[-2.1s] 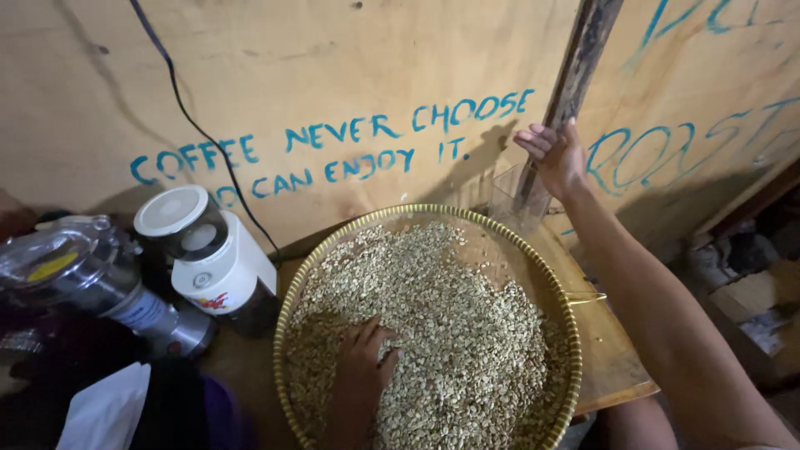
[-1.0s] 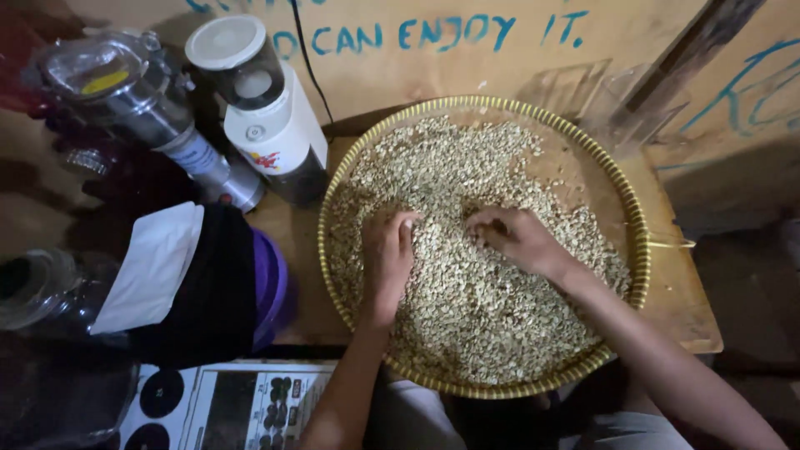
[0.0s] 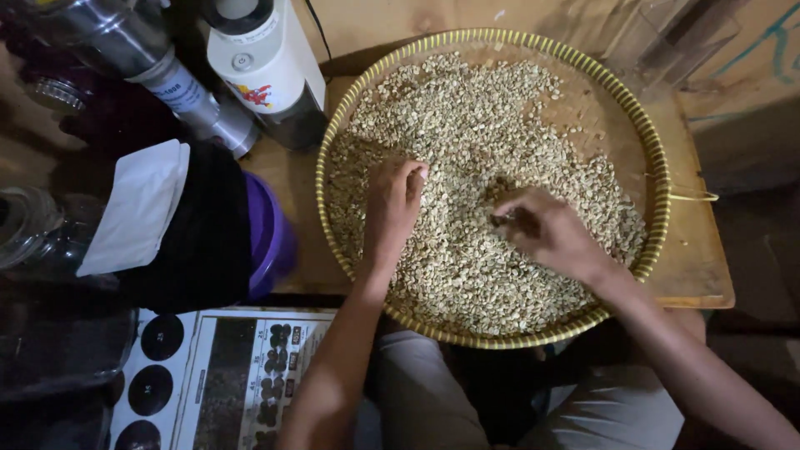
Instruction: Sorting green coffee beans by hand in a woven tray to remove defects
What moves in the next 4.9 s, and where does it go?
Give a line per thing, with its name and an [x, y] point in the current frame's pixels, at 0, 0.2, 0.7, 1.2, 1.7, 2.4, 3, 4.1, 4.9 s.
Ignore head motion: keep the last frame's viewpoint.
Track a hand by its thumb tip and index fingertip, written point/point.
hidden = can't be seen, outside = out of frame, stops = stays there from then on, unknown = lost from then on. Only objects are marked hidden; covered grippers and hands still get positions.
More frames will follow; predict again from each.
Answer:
left hand: [423, 173]/[424, 170] [424, 175]/[425, 171] [426, 182]/[429, 178] [403, 210]/[416, 197] [430, 222]/[444, 211] [418, 216]/[431, 207] [408, 223]/[419, 218] [423, 226]/[425, 221] [471, 274]/[456, 224]
right hand: [506, 234]/[495, 217] [459, 278]/[449, 224] [496, 214]/[481, 194] [505, 221]/[492, 209] [501, 217]/[490, 209] [461, 278]/[454, 235] [462, 204]/[450, 195] [465, 221]/[456, 211] [474, 206]/[465, 199]

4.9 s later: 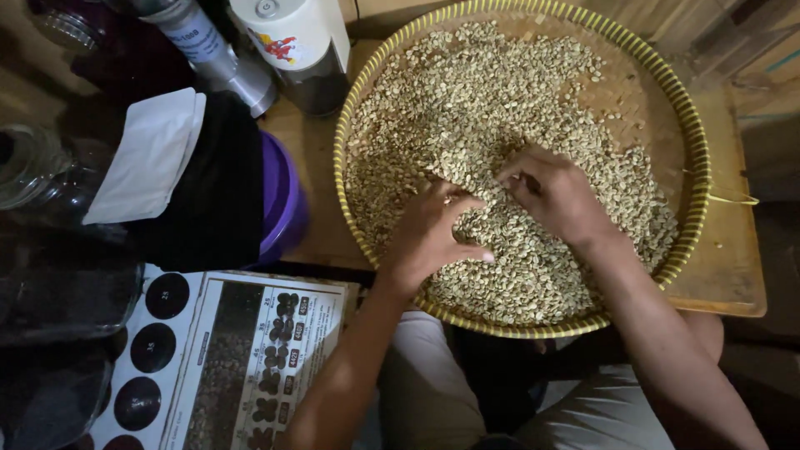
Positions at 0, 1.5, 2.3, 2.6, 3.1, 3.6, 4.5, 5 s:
left hand: [494, 260]/[482, 206] [452, 213]/[457, 207] [462, 215]/[462, 213] [457, 198]/[454, 199] [457, 198]/[456, 203] [465, 219]/[464, 214] [470, 204]/[467, 195] [445, 191]/[452, 181]
right hand: [504, 188]/[495, 180] [532, 202]/[518, 190] [513, 220]/[498, 206] [513, 212]/[500, 201] [474, 201]/[468, 190] [519, 165]/[498, 179] [506, 184]/[490, 191] [516, 173]/[498, 198]

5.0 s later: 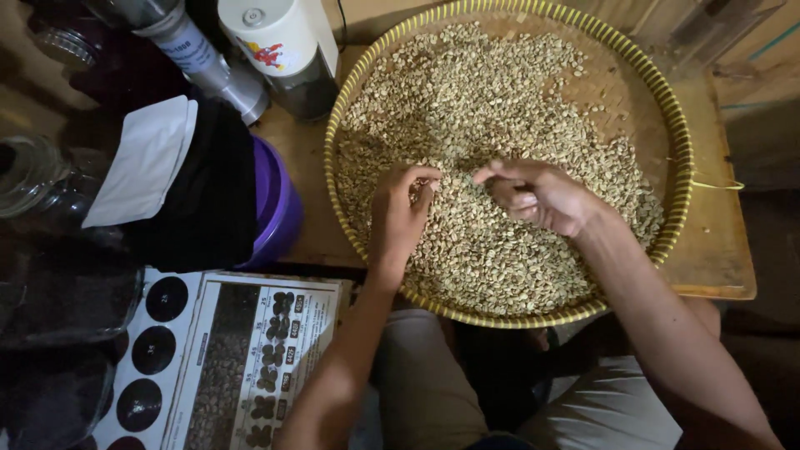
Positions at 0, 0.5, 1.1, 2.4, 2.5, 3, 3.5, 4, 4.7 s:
left hand: [431, 184]/[438, 173] [436, 199]/[444, 195] [436, 201]/[445, 198] [434, 188]/[447, 167] [441, 189]/[447, 172] [420, 198]/[438, 177] [461, 213]/[461, 207] [438, 191]/[443, 181] [436, 198]/[440, 197]
right hand: [497, 163]/[482, 188] [472, 218]/[462, 210] [467, 234]/[455, 223] [480, 217]/[477, 205] [483, 226]/[474, 208] [497, 189]/[493, 169] [505, 180]/[504, 166] [481, 206]/[473, 195] [467, 215]/[461, 205]

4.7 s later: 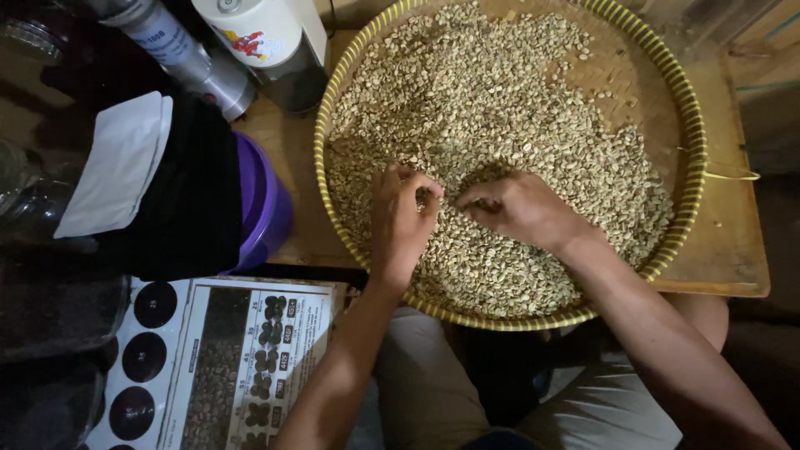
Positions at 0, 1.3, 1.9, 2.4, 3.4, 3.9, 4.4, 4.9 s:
left hand: [431, 199]/[436, 197] [435, 205]/[439, 202] [430, 202]/[438, 202] [431, 204]/[435, 202] [428, 204]/[430, 199] [431, 205]/[433, 200] [444, 202]/[441, 201] [456, 213]/[458, 202]
right hand: [464, 216]/[457, 206] [467, 216]/[455, 207] [463, 218]/[452, 211] [468, 217]/[453, 212] [464, 218]/[457, 213] [461, 218]/[460, 215] [474, 208]/[469, 200] [534, 139]/[537, 149]

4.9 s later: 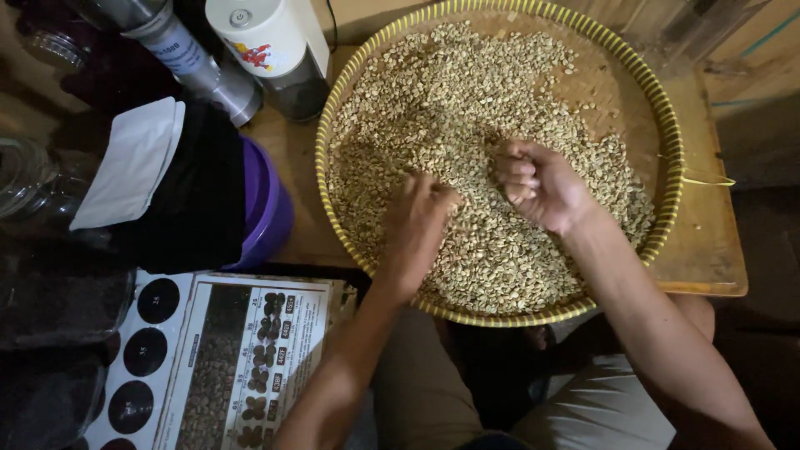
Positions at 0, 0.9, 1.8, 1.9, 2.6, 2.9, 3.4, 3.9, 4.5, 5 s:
left hand: [449, 212]/[451, 202] [435, 207]/[451, 197] [442, 200]/[441, 183] [442, 211]/[443, 192] [410, 191]/[427, 177] [402, 188]/[423, 172] [412, 191]/[428, 172] [430, 203]/[447, 201] [403, 181]/[415, 165] [412, 185]/[422, 172]
right hand: [521, 143]/[523, 152] [541, 166]/[550, 191] [493, 155]/[477, 165] [498, 155]/[488, 164] [478, 198]/[455, 180] [470, 209]/[445, 194] [485, 191]/[456, 177] [483, 194]/[464, 187] [465, 223]/[453, 200] [453, 216]/[444, 206]

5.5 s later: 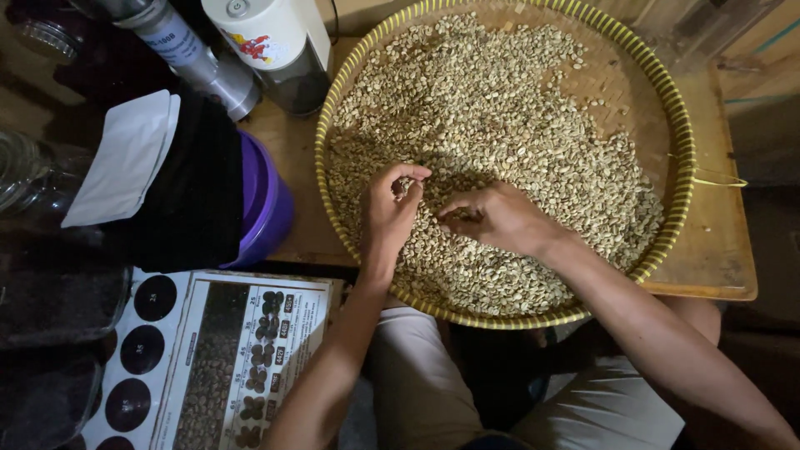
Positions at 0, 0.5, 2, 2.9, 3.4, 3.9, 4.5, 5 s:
left hand: [417, 183]/[428, 171] [421, 184]/[432, 173] [434, 191]/[440, 181] [435, 192]/[434, 177] [427, 195]/[431, 188] [427, 188]/[431, 181] [413, 184]/[426, 177] [420, 183]/[429, 176]
right hand: [443, 230]/[439, 216] [474, 201]/[461, 202] [477, 193]/[465, 194] [480, 131]/[469, 142] [465, 204]/[448, 189] [460, 195]/[448, 184] [456, 202]/[443, 195] [450, 211]/[444, 200]

